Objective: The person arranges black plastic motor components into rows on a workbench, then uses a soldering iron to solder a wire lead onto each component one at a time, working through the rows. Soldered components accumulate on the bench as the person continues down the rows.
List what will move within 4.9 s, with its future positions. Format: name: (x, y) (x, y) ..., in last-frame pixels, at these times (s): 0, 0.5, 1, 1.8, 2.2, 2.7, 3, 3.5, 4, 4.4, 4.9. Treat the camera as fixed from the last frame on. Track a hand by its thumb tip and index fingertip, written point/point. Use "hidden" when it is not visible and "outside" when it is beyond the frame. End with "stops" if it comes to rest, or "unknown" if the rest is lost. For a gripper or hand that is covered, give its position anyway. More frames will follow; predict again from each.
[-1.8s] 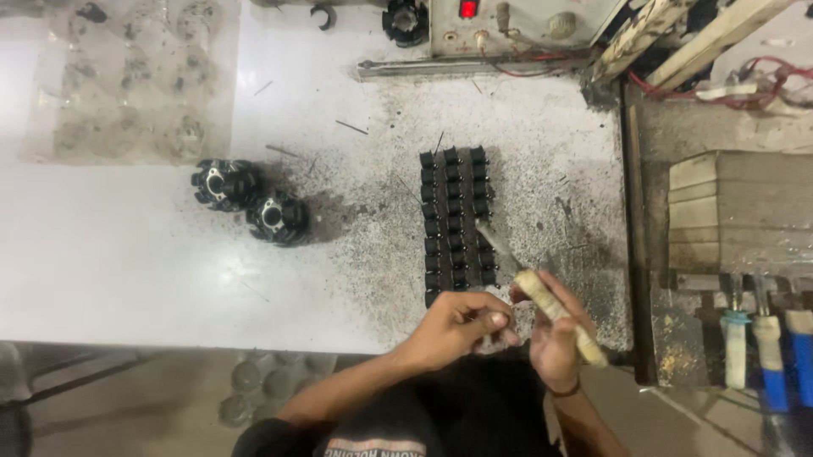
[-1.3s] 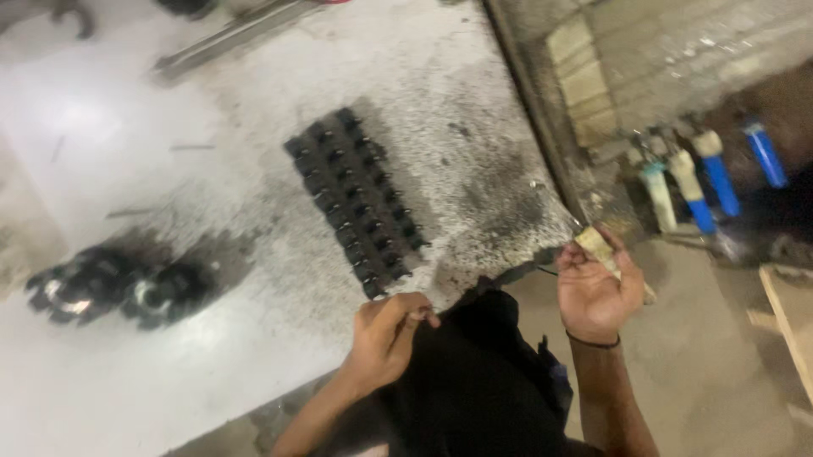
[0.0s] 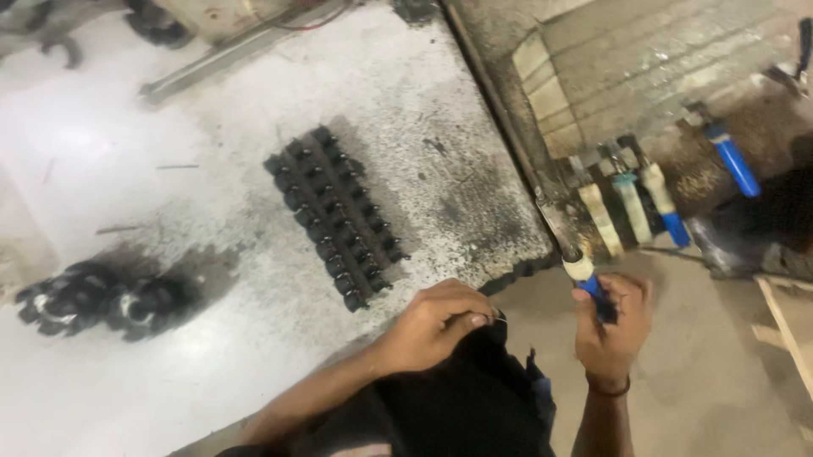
blue soldering iron with short cream collar: (579, 268) (693, 157) hidden hidden hidden hidden hidden hidden hidden hidden hidden
blue soldering iron with long cream grip: (657, 188) (657, 188) (676, 224) (395, 273) (454, 294) (419, 327) (419, 333) (419, 330) (417, 326) (419, 324) (413, 329)
thin solder wire: (497, 319) (474, 310) (478, 287) (472, 294) (362, 301) (363, 309) (367, 309) stops
left hand: (483, 320)/(487, 316) (460, 311)/(464, 314) (464, 292)/(473, 296) (463, 295)/(472, 284) (349, 322)/(352, 306) (365, 323)/(361, 310) stops
right hand: (584, 289)/(608, 286) (721, 185)/(726, 184) (651, 229)/(672, 222) (462, 337)/(476, 251) (510, 298)/(496, 280) (464, 344)/(466, 317) (459, 348)/(461, 324) (459, 346)/(462, 320) stops

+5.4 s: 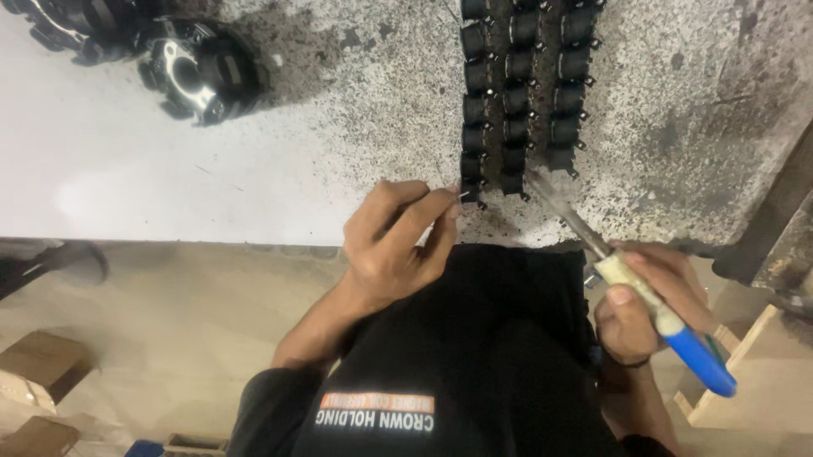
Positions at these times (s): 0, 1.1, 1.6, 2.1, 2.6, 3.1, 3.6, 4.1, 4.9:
blue soldering iron with long cream grip: (625, 279) (581, 267) (588, 264) (575, 270) (598, 239) (593, 236) (597, 240) (587, 245) (618, 220)
thin solder wire: (462, 196) (482, 166) (482, 164) (484, 164) (475, 134) (492, 138) (488, 138) (485, 137) (461, 144)
left hand: (448, 207)/(453, 193) (465, 183)/(474, 166) (468, 187)/(474, 164) (465, 180)/(473, 166) (440, 162)/(456, 133) (466, 167)/(482, 137) (466, 165)/(477, 138) (463, 161)/(477, 137) (428, 156)/(432, 141)
right hand: (616, 288)/(626, 260) (581, 269)/(592, 238) (577, 272)/(589, 238) (565, 273)/(576, 246) (592, 243)/(606, 213) (589, 237)/(609, 224) (586, 239)/(597, 219) (583, 247)/(599, 222) (616, 222)/(632, 193)

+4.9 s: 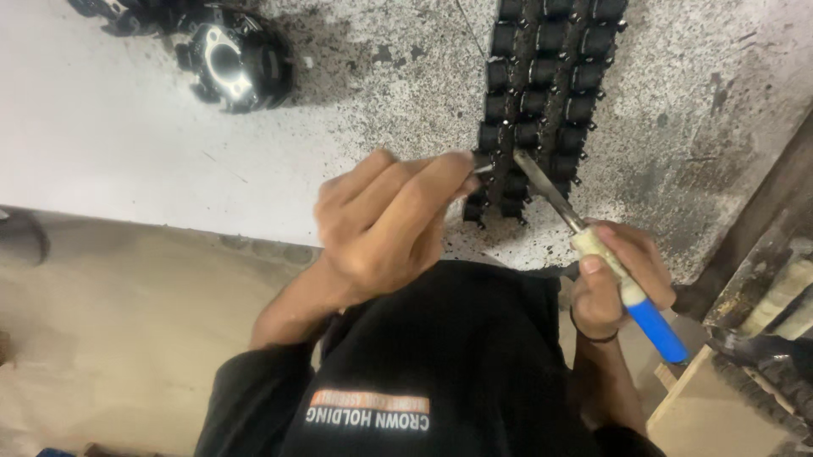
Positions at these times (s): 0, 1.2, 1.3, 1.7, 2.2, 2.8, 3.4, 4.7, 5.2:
blue soldering iron with long cream grip: (600, 255) (596, 241) (588, 244) (585, 244) (645, 233) (587, 219) (596, 213) (600, 207) (623, 178)
thin solder wire: (483, 169) (500, 133) (500, 134) (499, 135) (501, 142) (511, 105) (511, 101) (513, 96) (557, 54)
left hand: (449, 176)/(458, 163) (476, 159)/(492, 133) (473, 155)/(492, 131) (479, 153)/(492, 133) (458, 165)/(482, 139) (483, 119)/(501, 98) (494, 115)/(502, 98) (488, 115)/(500, 97) (486, 91)/(505, 65)
right hand: (598, 256)/(613, 232) (591, 244)/(611, 220) (590, 245)/(607, 219) (587, 247)/(610, 226) (637, 239)/(658, 222) (581, 221)/(595, 192) (597, 214)/(617, 193) (596, 208)/(605, 177) (620, 187)/(633, 159)

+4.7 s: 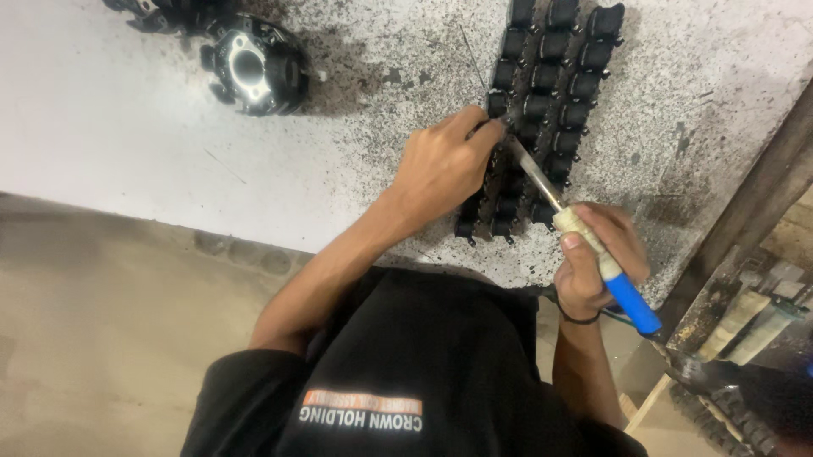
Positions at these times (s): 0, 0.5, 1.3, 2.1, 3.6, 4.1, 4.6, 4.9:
blue soldering iron with long cream grip: (579, 234) (600, 209) (594, 195) (596, 197) (595, 177) (606, 174) (634, 166) (614, 149)
thin solder wire: (506, 128) (556, 94) (512, 100) (508, 97) (522, 72) (518, 71) (521, 55) outside
left hand: (482, 143)/(495, 128) (491, 120)/(511, 99) (489, 117)/(499, 102) (488, 113)/(497, 100) (496, 89)/(501, 78) (494, 85)/(507, 73) (501, 71)/(508, 57) outside
right hand: (576, 234)/(584, 207) (597, 217)/(609, 193) (596, 201)/(597, 175) (593, 203)/(598, 174) (595, 179)/(602, 151) (599, 178)/(606, 148) (639, 172)/(648, 139) (610, 151)/(614, 126)

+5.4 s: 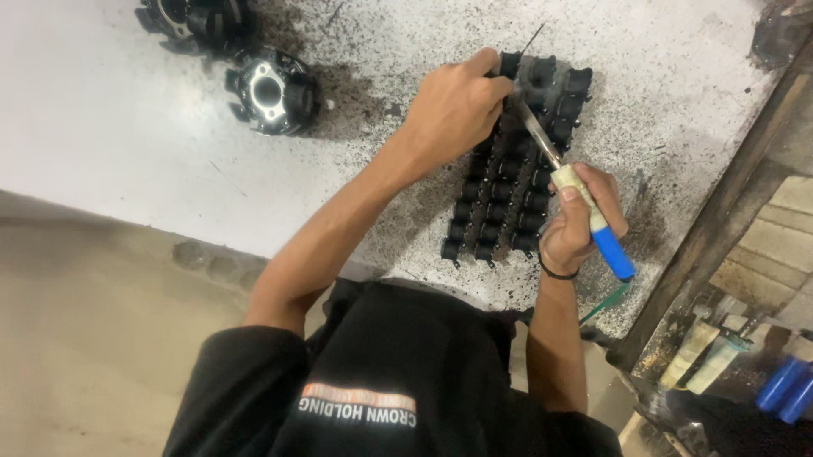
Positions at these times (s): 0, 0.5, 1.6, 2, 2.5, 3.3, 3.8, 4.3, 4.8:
blue soldering iron with long cream grip: (574, 188) (578, 187) (589, 166) (580, 159) (581, 156) (579, 158) (581, 155) (629, 157) (615, 158)
thin solder wire: (514, 88) (516, 89) (516, 70) (515, 61) (520, 62) (518, 61) (521, 54) (538, 60) (556, 66)
left hand: (497, 100)/(508, 87) (494, 99)/(494, 96) (539, 16)/(563, 0) (496, 64)/(512, 56) (509, 58)/(518, 55) (506, 62)/(509, 63) (513, 53)/(513, 52) outside (541, 65)/(558, 59)
right hand: (572, 191)/(578, 167) (574, 190)/(581, 166) (587, 166)/(593, 145) (577, 166)/(587, 141) (582, 159)/(587, 134) (582, 161)/(590, 135) (582, 159)/(588, 134) (633, 152)/(636, 132) (619, 153)/(622, 134)

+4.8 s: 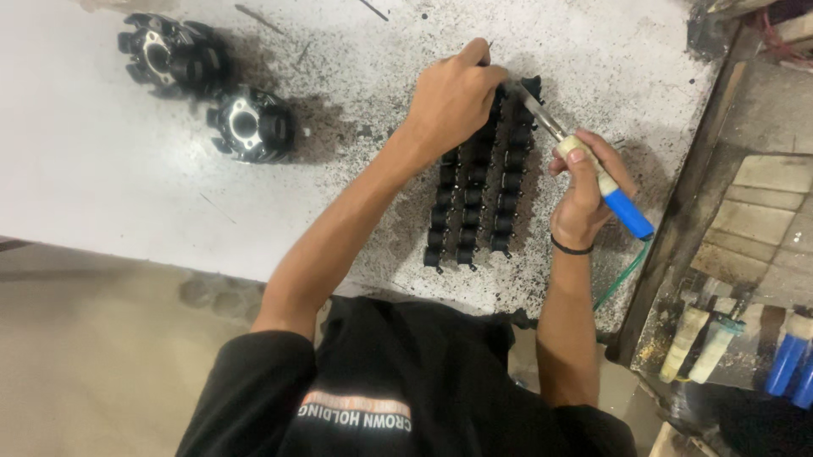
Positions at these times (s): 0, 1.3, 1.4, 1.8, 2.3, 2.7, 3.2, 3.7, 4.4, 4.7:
blue soldering iron with long cream grip: (579, 156) (582, 154) (588, 152) (576, 178) stops
thin solder wire: (509, 77) (510, 73) (511, 69) (502, 99) (504, 99) (507, 97) (508, 101) (506, 99) (507, 98) (499, 102)
left hand: (495, 78)/(510, 71) (507, 70)/(504, 69) (505, 66)/(507, 64) (492, 98)/(498, 90) (493, 100)/(496, 98) (497, 100)/(500, 99) (492, 104)/(495, 103) (492, 102)/(494, 105) (501, 98)/(496, 97) (470, 113)/(482, 100)
right hand: (582, 150)/(583, 133) (588, 147)/(585, 130) (596, 146)/(591, 129) (578, 176)/(578, 158) stops

